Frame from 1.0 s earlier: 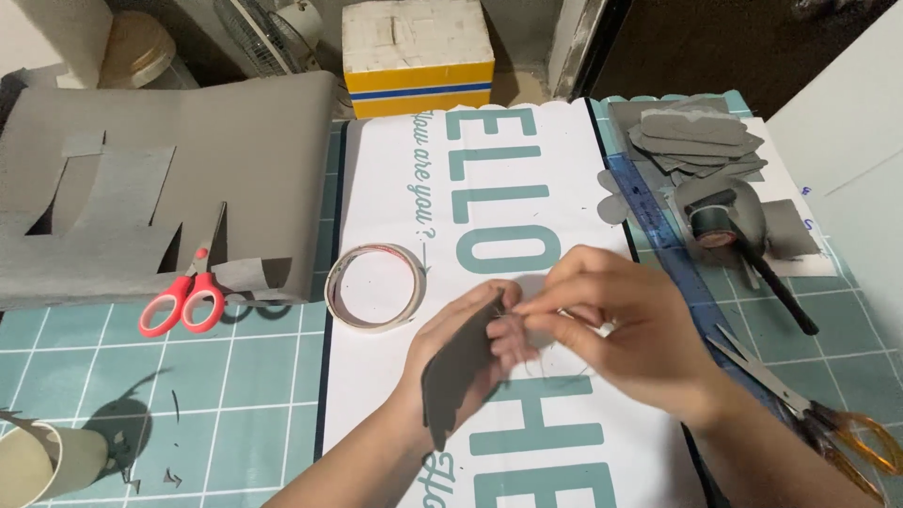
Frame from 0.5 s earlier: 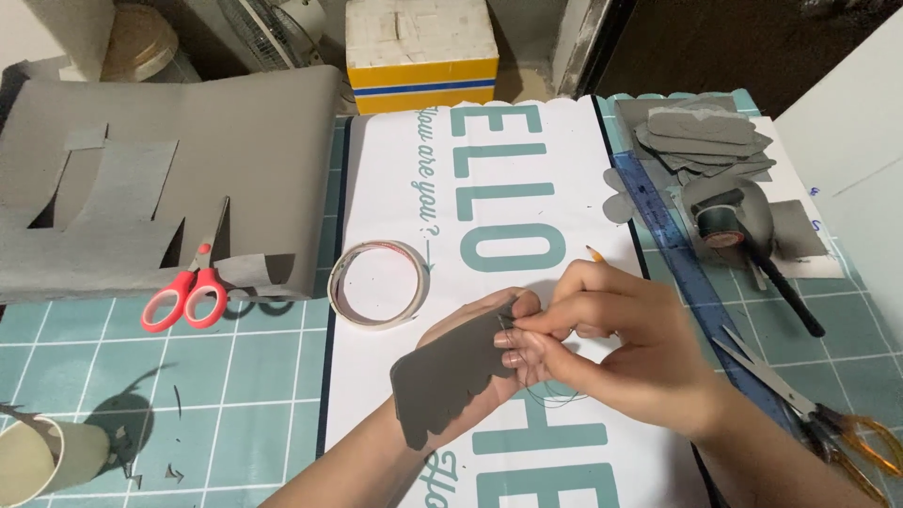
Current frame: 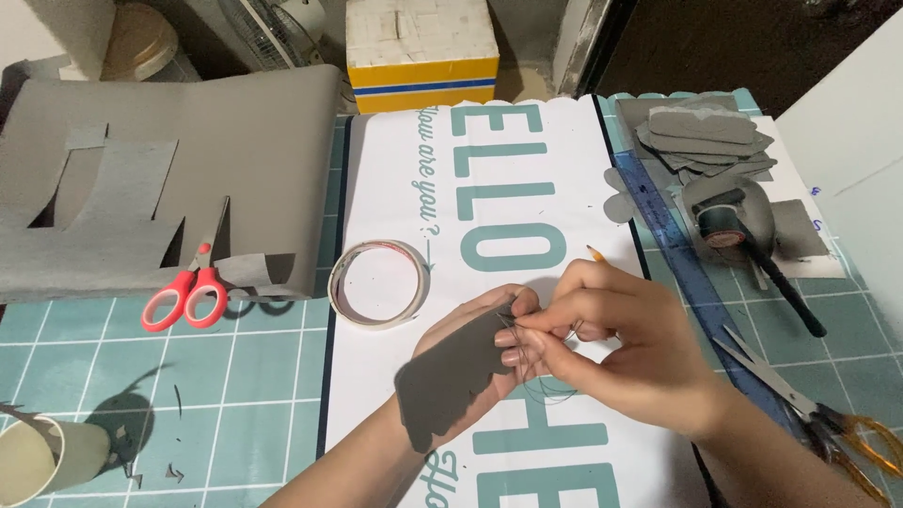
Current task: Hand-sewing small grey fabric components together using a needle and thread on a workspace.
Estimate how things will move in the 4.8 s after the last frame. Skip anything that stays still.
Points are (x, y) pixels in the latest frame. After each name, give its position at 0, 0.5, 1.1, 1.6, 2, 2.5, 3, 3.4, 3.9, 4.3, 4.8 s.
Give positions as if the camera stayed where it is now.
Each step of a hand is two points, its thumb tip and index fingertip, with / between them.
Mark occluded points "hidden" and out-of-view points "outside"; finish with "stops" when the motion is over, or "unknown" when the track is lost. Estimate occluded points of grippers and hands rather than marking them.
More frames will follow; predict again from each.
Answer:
grey scalloped fabric piece with flower appliqué: (451, 374) (508, 380) (531, 393) (538, 378) (547, 366) (577, 369) (553, 357) (534, 324) (561, 335) (520, 281) (513, 272)
sewing needle with thread: (511, 322) (514, 310) (513, 316) (516, 315) (530, 307) (550, 319) (544, 298) (566, 263) (606, 263) (588, 268) (567, 274)
left hand: (514, 304)/(516, 317) (494, 284)/(500, 305) (494, 297)/(495, 318) (489, 300)/(490, 308) (502, 306)/(505, 283) (556, 344)/(549, 291) (515, 305)/(522, 260) (520, 302)/(518, 289) (527, 306)/(520, 311) (487, 280)/(486, 279) (471, 268)/(465, 271)
right hand: (536, 330)/(522, 330) (540, 322)/(530, 318) (538, 324)/(525, 326) (543, 325)/(524, 326) (543, 325)/(536, 329) (567, 324)/(564, 333) (566, 307)/(554, 268) (579, 286)/(564, 270) (641, 243)/(633, 262) outside/(885, 236) (886, 210)/(862, 227)

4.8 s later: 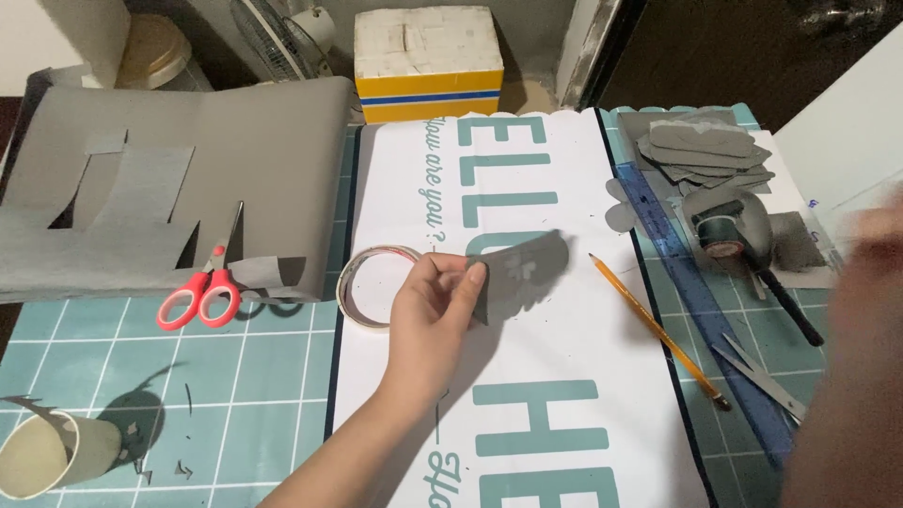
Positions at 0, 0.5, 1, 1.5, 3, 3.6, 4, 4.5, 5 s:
grey scalloped fabric piece with flower appliqué: (518, 275) (539, 282) (536, 285) (536, 275) (548, 279) (553, 305) (574, 327) (581, 334) (609, 359)
sewing needle with thread: (570, 277) (550, 283) (545, 285) (543, 291) (555, 293) (560, 312) (582, 294) (571, 321) (669, 197)
left hand: (477, 271)/(471, 273) (507, 290)/(518, 272) (508, 289)/(521, 271) (508, 304)/(515, 290) (522, 317)/(544, 314) (526, 318)/(549, 318) (550, 342)/(563, 346) (519, 323)/(562, 335) (555, 335)/(560, 327)
right hand: (883, 220)/(859, 237) (564, 292)/(559, 297) (561, 296)/(554, 306) (557, 305)/(555, 318) (564, 289)/(571, 298) (567, 314)/(571, 315) (567, 310)/(571, 319) (569, 296)/(575, 309) (680, 226)/(698, 200)

